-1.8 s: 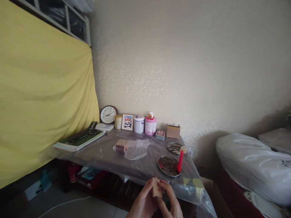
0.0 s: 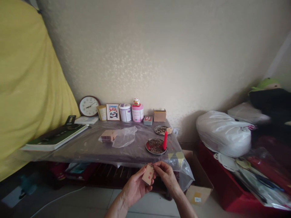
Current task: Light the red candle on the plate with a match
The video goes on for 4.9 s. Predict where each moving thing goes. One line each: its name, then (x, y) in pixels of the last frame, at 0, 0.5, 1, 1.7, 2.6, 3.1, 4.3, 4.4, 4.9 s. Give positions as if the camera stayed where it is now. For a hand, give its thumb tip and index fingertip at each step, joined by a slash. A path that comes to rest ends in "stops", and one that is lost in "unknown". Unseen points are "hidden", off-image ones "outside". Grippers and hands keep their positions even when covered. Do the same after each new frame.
small brown matchbox: (148, 174) (146, 177) (145, 181) (145, 179) (146, 176) (143, 172) (148, 167) stops
left hand: (145, 168)/(152, 168) (145, 170)/(151, 169) (146, 173)/(152, 172) (147, 172)/(150, 168) (145, 170)/(149, 164) (143, 165)/(143, 158) (146, 174)/(147, 158) (146, 174)/(147, 158) (147, 178)/(149, 161)
right hand: (154, 165)/(153, 167) (154, 169)/(151, 170) (155, 175)/(150, 175) (154, 171)/(153, 175) (159, 163)/(161, 167) (148, 176)/(149, 165) (151, 174)/(151, 163) stops

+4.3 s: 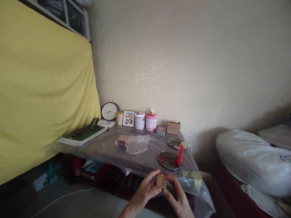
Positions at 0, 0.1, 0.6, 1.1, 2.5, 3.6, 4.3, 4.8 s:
small brown matchbox: (161, 181) (161, 181) (162, 183) (162, 184) (162, 187) (160, 181) (163, 181) (160, 180)
left hand: (160, 188)/(161, 171) (160, 189)/(161, 171) (161, 193)/(162, 175) (162, 192)/(163, 176) (162, 192)/(162, 177) (159, 184)/(159, 177) (162, 184)/(163, 180) (161, 184)/(162, 177)
right hand: (165, 190)/(165, 177) (165, 190)/(165, 177) (166, 191)/(165, 178) (167, 191)/(166, 179) (167, 193)/(166, 183) (178, 182)/(175, 177) (172, 183)/(169, 180) (171, 184)/(169, 180)

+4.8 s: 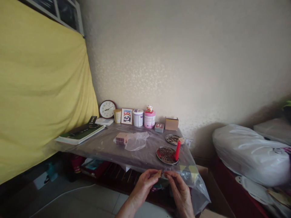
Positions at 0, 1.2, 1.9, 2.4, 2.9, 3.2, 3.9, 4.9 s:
small brown matchbox: (158, 174) (158, 174) (160, 172) (163, 175) (162, 175) (152, 172) (150, 163) (149, 166)
wooden match: (163, 174) (164, 175) (167, 171) (171, 177) (177, 169) (178, 169) (181, 169) (182, 153)
left hand: (158, 178)/(160, 172) (157, 175)/(159, 173) (157, 171)/(160, 169) (161, 175)/(163, 173) (158, 177)/(159, 175) (148, 173)/(150, 171) (148, 164)/(149, 162) (146, 166)/(147, 165)
right hand: (168, 178)/(166, 174) (168, 178)/(166, 176) (174, 176)/(171, 173) (177, 184)/(172, 179) (184, 175)/(181, 172) (186, 174)/(182, 172) (189, 173)/(185, 172) (189, 156)/(187, 156)

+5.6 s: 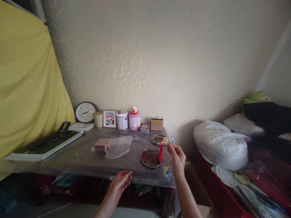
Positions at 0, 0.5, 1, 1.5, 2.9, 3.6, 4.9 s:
wooden match: (165, 144) (165, 144) (165, 143) (165, 144) (165, 143) (172, 149) hidden
right hand: (170, 145)/(170, 146) (170, 145)/(170, 146) (170, 145)/(170, 146) (170, 145)/(170, 146) (170, 145)/(170, 146) (174, 148)/(174, 151) (175, 151)/(174, 154)

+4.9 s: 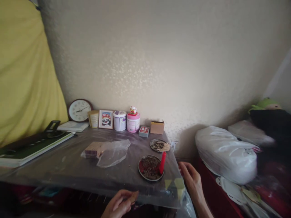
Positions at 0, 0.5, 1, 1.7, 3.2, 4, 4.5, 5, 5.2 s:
small brown matchbox: hidden (134, 205) (134, 204) (135, 203) outside outside outside (135, 217) (136, 217)
right hand: (179, 162)/(177, 165) (136, 208)/(135, 203) (137, 214)/(138, 199) (135, 215)/(136, 194) (144, 206)/(140, 208) (144, 212)/outside (146, 212)/(144, 217) (143, 206)/(142, 205) (144, 204)/(144, 206)

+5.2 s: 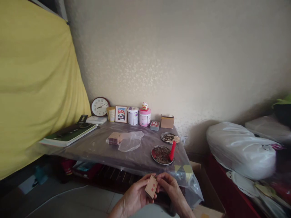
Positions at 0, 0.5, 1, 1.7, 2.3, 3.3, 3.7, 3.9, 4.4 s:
small brown matchbox: (151, 187) (156, 187) (156, 189) (155, 185) (150, 175) (150, 178) (150, 177) stops
wooden match: hidden hidden hidden (163, 171) (156, 174) (156, 176) (156, 174) (161, 170) (158, 174)
left hand: (148, 179)/(155, 176) (152, 196)/(157, 175) (154, 201)/(157, 177) (152, 196)/(156, 175) (149, 182)/(150, 168) (150, 182)/(152, 173) (150, 181)/(152, 173) (150, 180)/(151, 173) (150, 179)/(153, 174)
right hand: (158, 178)/(157, 180) (161, 177)/(162, 180) (160, 178)/(161, 181) (173, 169)/(174, 171) (159, 178)/(157, 177) (159, 177)/(157, 176) (160, 176)/(159, 174) (165, 173)/(164, 171) (163, 178)/(161, 175)

